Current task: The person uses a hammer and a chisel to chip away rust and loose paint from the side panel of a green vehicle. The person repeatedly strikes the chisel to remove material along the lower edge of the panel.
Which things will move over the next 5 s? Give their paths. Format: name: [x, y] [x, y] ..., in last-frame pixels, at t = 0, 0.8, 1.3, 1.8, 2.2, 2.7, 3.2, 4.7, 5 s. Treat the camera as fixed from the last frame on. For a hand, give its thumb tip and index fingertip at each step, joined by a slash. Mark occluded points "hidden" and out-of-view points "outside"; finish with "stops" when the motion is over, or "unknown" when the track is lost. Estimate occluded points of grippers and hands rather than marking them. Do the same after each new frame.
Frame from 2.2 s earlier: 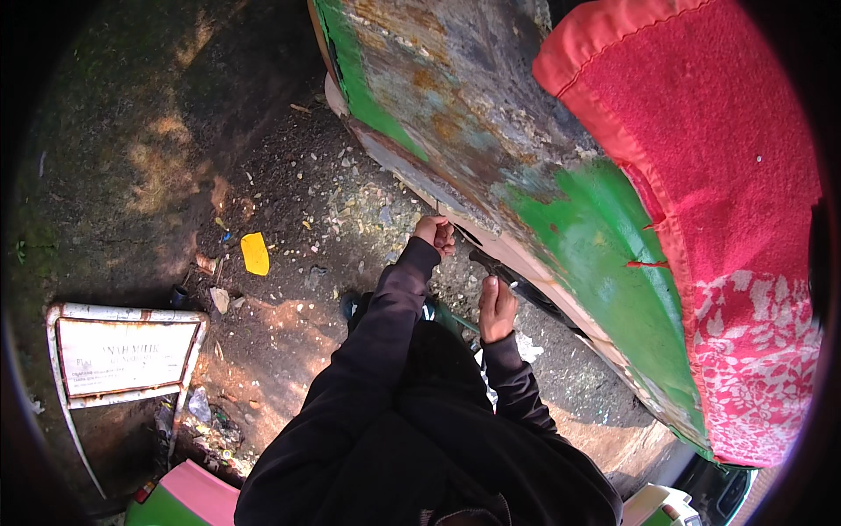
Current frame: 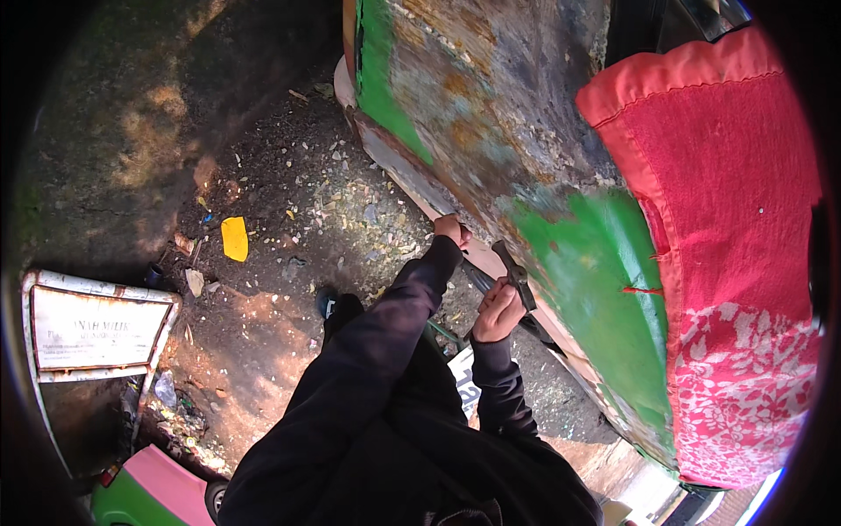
dark metal hammer: [515, 275] [529, 273] [500, 273] [537, 285] [534, 300] [422, 245] [494, 273] [472, 280] [441, 272]
red-handled chisel: [463, 235] [480, 231] [471, 232] [471, 234] [468, 233] [375, 210] [443, 234] [433, 232] [433, 232]
left hand: [455, 217]/[460, 214] [459, 208]/[466, 205] [451, 212]/[456, 216] [455, 214]/[457, 217] [454, 210]/[463, 221] [413, 213]/[425, 222] [436, 213]/[439, 223] stops
right hand: [510, 286]/[492, 292] [507, 269]/[495, 278] [497, 280]/[480, 287] [530, 291]/[509, 291] [525, 296]/[502, 296] [477, 272]/[467, 281] [496, 285]/[476, 294] [466, 291]/[457, 294] [442, 294]/[449, 280]

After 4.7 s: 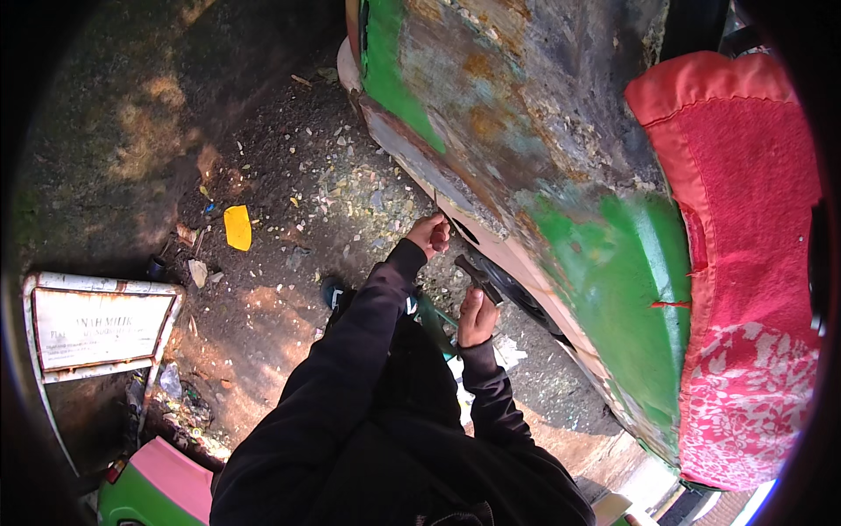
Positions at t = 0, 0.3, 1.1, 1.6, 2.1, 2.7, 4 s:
dark metal hammer: [480, 280] [447, 271] [467, 260] [488, 271] [483, 283] [477, 285] [534, 300]
red-handled chisel: [438, 227] [437, 227] [441, 222] [443, 222] [414, 225] [443, 232] [464, 232]
left hand: [440, 213]/[444, 222] [440, 209]/[444, 220] [443, 208]/[445, 213] [440, 208]/[440, 217] [423, 207]/[424, 220] [445, 211]/[446, 223] [459, 207]/[465, 213]
right hand: [474, 292]/[464, 294] [448, 294]/[456, 279] [465, 276]/[471, 266] [476, 282]/[471, 288] [482, 293]/[471, 311] [472, 295]/[465, 308] [517, 291]/[495, 294]

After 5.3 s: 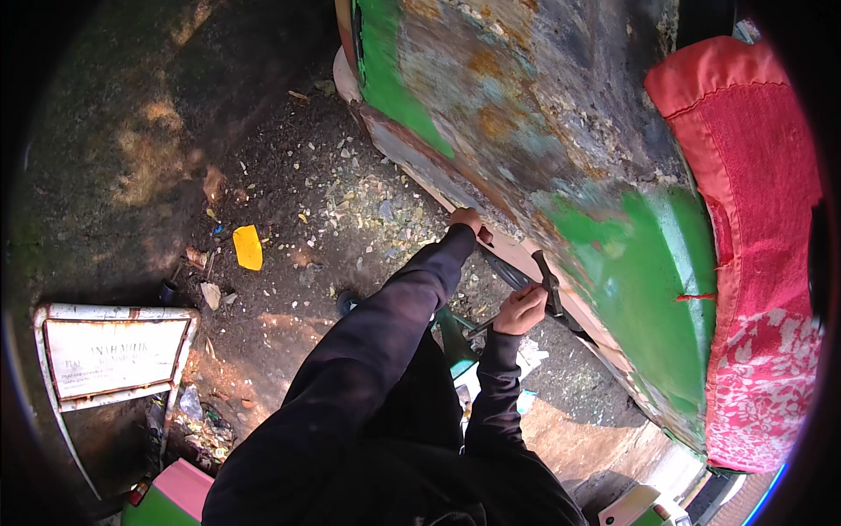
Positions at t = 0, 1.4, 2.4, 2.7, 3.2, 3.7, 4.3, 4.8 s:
dark metal hammer: [549, 283] [552, 290] [516, 289] [520, 284] [501, 278] [477, 247] [482, 259] [506, 262]
red-handled chisel: [484, 235] [488, 242] [427, 238] [433, 229] [452, 222] [465, 217] [399, 234] [469, 216]
left hand: [477, 210]/[487, 222] [478, 217]/[488, 226] [441, 220]/[438, 231] [446, 212]/[437, 226] [456, 208]/[449, 227] [462, 200]/[462, 219] [418, 215]/[411, 223] [467, 202]/[465, 216]
right hand: [545, 289]/[525, 292] [543, 298]/[519, 300] [520, 298]/[504, 310] [522, 292]/[504, 303] [492, 287]/[482, 291] [477, 265]/[483, 262] [481, 269]/[480, 280] [498, 273]/[490, 281]

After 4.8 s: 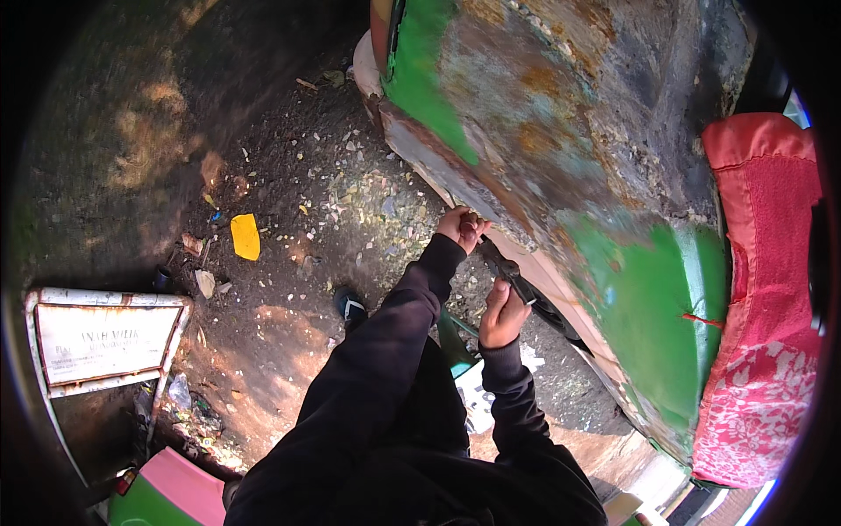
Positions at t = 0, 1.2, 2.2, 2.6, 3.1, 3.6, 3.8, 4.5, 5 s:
dark metal hammer: [509, 270] [508, 292] [491, 243] [564, 283] [493, 269] [510, 279] [512, 280] [493, 276] [429, 256]
red-handled chisel: [469, 220] [467, 214] [470, 218] [463, 216] [427, 236] [437, 235] [402, 230] [416, 220] [425, 211]
left hand: [467, 205]/[465, 219] [463, 201]/[462, 215] [464, 203]/[463, 213] [460, 202]/[459, 214] [437, 218]/[436, 230] [432, 218]/[427, 224] [408, 219]/[402, 226] [425, 203]/[422, 211] [432, 195]/[422, 208]
right hand: [500, 281]/[491, 289] [490, 293]/[486, 291] [492, 266]/[491, 267] [540, 284]/[518, 290] [489, 275]/[484, 287] [502, 284]/[494, 296] [504, 286]/[494, 300] [491, 285]/[480, 302] [432, 280]/[437, 271]

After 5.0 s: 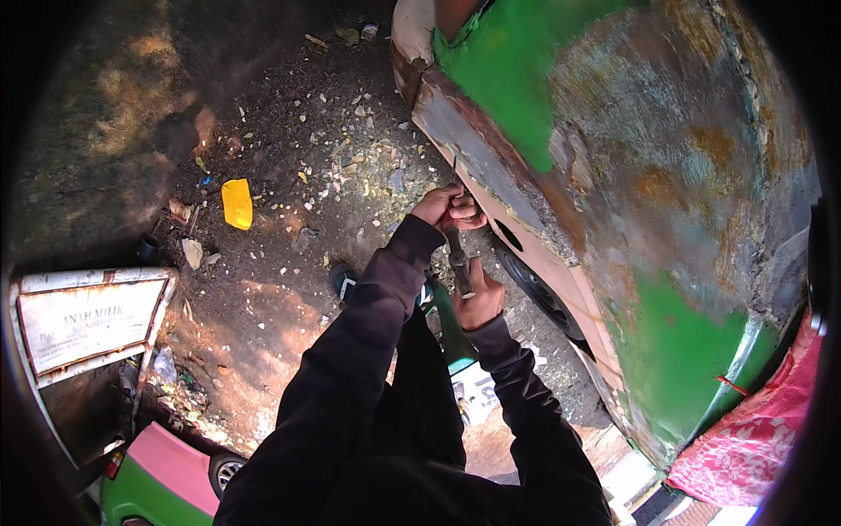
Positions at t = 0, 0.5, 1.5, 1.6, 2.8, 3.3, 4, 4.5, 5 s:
dark metal hammer: [459, 260] [447, 264] [464, 293] [462, 292] [447, 258] [459, 266] [510, 238] [519, 253] [505, 264]
red-handled chisel: [456, 205] [456, 210] [453, 219] [453, 220] [456, 207] [454, 204] [484, 193] [467, 207] [457, 217]
left hand: [465, 187]/[453, 201] [469, 186]/[457, 196] [466, 200]/[457, 205] [466, 199]/[456, 205] [471, 192]/[458, 201] [468, 184]/[459, 191] [483, 174]/[488, 177] [470, 191]/[465, 194] [467, 203]/[457, 204]
right hand: [460, 288]/[467, 279] [453, 279]/[464, 279] [467, 313]/[476, 298] [465, 311]/[473, 298] [451, 271]/[464, 266] [462, 282]/[473, 278] [500, 252]/[511, 238] [506, 266]/[509, 254] [497, 274]/[496, 271]

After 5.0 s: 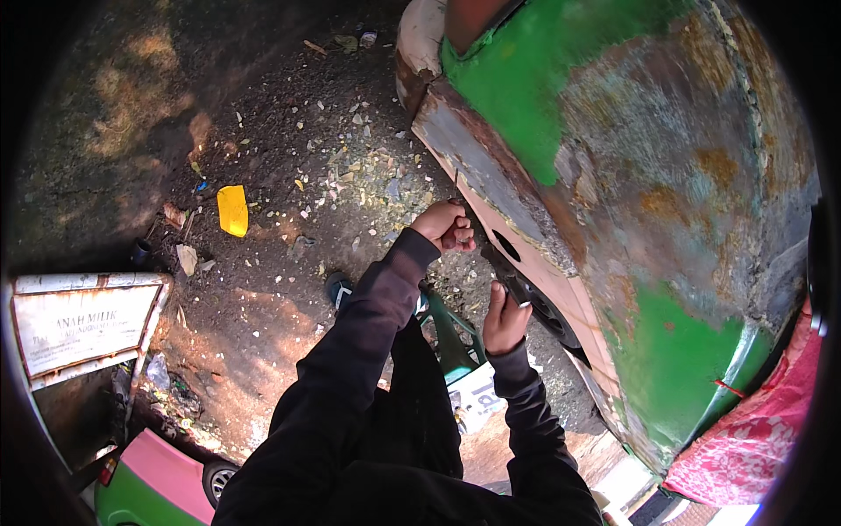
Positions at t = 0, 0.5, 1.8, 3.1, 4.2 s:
dark metal hammer: [506, 274] [460, 251] [442, 270] [416, 297] [442, 275]
red-handled chisel: [457, 226] [457, 209] [428, 212] [432, 201] [439, 228]
left hand: [467, 213]/[457, 214] [468, 193]/[456, 199] [444, 199]/[435, 198] [446, 183]/[432, 186] [456, 212]/[448, 208]
right hand: [499, 284]/[497, 281] [465, 277]/[476, 260] [444, 290]/[453, 276] [418, 296]/[428, 284] [449, 296]/[454, 285]

